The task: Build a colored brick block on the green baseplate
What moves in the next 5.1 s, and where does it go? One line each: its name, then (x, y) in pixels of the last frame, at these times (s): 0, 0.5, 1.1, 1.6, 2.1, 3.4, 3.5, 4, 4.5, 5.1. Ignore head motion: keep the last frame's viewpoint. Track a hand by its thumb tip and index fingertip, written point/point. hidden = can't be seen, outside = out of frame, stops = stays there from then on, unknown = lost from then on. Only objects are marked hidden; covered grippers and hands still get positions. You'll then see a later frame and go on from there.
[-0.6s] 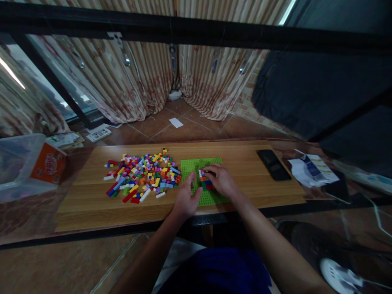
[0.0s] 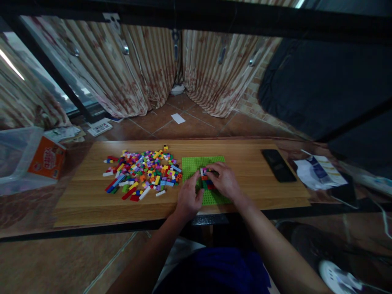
left hand: (204, 192)/(201, 173) (203, 190)/(203, 174) (202, 190)/(202, 174) (202, 190)/(202, 175) (200, 189)/(200, 173) (211, 188)/(207, 171) (211, 187)/(207, 170) (211, 188)/(207, 171) (197, 195)/(198, 175) (197, 199)/(204, 187)
right hand: (207, 172)/(204, 169) (205, 175)/(201, 170) (207, 174)/(203, 172) (205, 175)/(201, 174) (207, 175)/(202, 166) (241, 178)/(237, 176) (241, 178)/(238, 176) (241, 178)/(238, 176) (242, 178)/(238, 176) (221, 178)/(219, 174)

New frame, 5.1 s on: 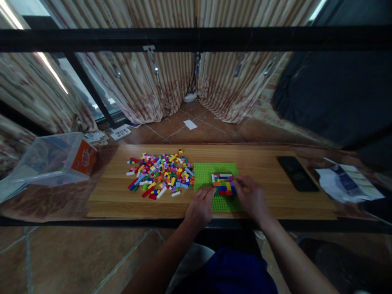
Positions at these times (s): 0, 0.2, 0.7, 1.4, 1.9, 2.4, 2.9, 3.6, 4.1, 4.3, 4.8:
light blue brick: hidden hidden hidden (199, 189) (195, 200) (193, 205) (182, 203) (176, 201) (177, 200) (182, 204) (214, 194)
small pink brick: hidden hidden hidden (203, 189) (199, 198) (196, 206) (187, 186) hidden hidden hidden hidden
left hand: (211, 202)/(218, 190) (211, 201)/(218, 189) (212, 201)/(218, 188) (203, 195)/(202, 188) (201, 204)/(200, 202) (198, 208)/(198, 207) (183, 206)/(184, 201) (178, 202)/(176, 200) (178, 199)/(178, 195) (183, 201)/(182, 196) (203, 201)/(199, 196)
right hand: (235, 182)/(233, 178) (213, 179)/(216, 175) (216, 176)/(214, 178) (204, 192)/(201, 185) (198, 200)/(194, 197) (198, 200)/(193, 201) (187, 187)/(183, 189) (177, 175)/(172, 172) (179, 194)/(174, 192) (184, 208)/(177, 202) (217, 198)/(211, 189)

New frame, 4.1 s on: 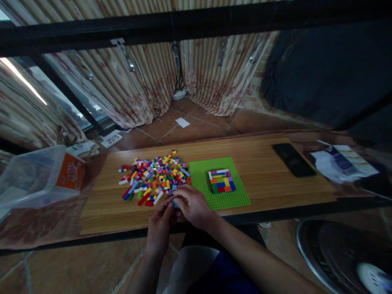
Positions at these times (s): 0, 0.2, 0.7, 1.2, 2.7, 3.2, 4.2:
light blue brick: (175, 203) (180, 208) (213, 192) (217, 174) hidden hidden (214, 175)
left hand: (176, 203)/(176, 198) (181, 205)/(180, 199) (202, 202)/(198, 197) (206, 189)/(204, 179) (209, 194)/(213, 176) (211, 190)/(214, 177) (159, 203)/(158, 190)
right hand: (176, 197)/(171, 196) (183, 212)/(175, 206) (216, 196)/(209, 188) (221, 176)/(216, 171) (224, 180)/(213, 176) (223, 182)/(213, 177) (242, 190)/(238, 184)

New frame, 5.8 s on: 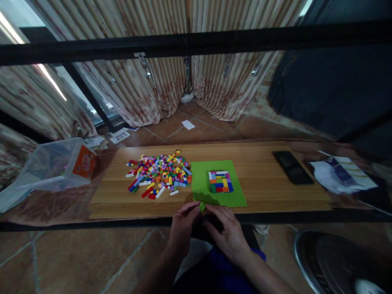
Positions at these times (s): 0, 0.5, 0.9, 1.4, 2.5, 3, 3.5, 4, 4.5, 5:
lime green brick: (202, 207) (219, 193) (218, 175) stops
red brick: hidden hidden hidden hidden hidden hidden (144, 196) (151, 198) (181, 190) (220, 172)
left hand: (201, 207)/(200, 203) (213, 201)/(211, 197) (202, 200)/(202, 199) (202, 202)/(203, 200) (201, 203)/(204, 201) (193, 205)/(194, 202) (143, 204)/(143, 199) (155, 198)/(153, 194) (183, 192)/(183, 186) (221, 176)/(225, 168)
right hand: (208, 221)/(205, 208) (222, 197)/(217, 190) (220, 177)/(218, 174) (219, 178)/(216, 174) (215, 173)/(214, 173) (221, 164)/(218, 168) (240, 176)/(237, 176) (237, 181)/(235, 181) stops

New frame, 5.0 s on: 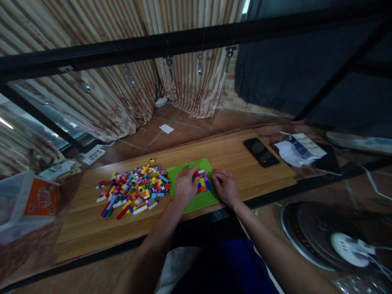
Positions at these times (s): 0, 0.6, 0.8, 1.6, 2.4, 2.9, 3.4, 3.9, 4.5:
left hand: (197, 178)/(200, 169) (200, 179)/(202, 176) (200, 183)/(202, 176) (203, 185)/(201, 177) (192, 208)/(191, 197) (193, 208)/(191, 197) (192, 209)/(192, 196) (195, 209)/(193, 197) (196, 210)/(192, 196)
right hand: (214, 176)/(210, 179) (214, 177)/(210, 179) (214, 177)/(210, 179) (213, 177)/(210, 179) (213, 178)/(211, 179) (213, 179)/(210, 180) (180, 166)/(182, 155) (176, 176)/(180, 163) (175, 175)/(178, 164)

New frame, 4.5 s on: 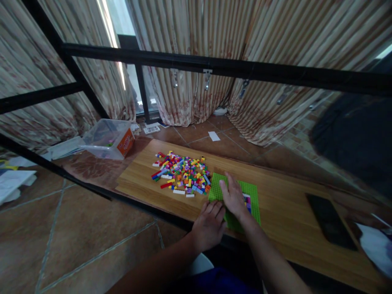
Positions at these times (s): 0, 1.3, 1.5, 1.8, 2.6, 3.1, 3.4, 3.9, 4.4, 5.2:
left hand: (227, 224)/(228, 209) (228, 225)/(227, 210) (228, 225)/(227, 210) (214, 213)/(219, 203) (179, 167)/(177, 161) (191, 177)/(193, 171) (193, 178)/(196, 175) (199, 180)/(202, 183) (201, 178)/(202, 185) unknown
right hand: (223, 180)/(226, 173) (227, 176)/(220, 177) (225, 176)/(219, 177) (221, 177)/(215, 179) (218, 180)/(214, 179) (194, 180)/(194, 169) (196, 184)/(197, 174) (203, 177)/(198, 180) (209, 176)/(202, 184) (203, 161)/(200, 172)

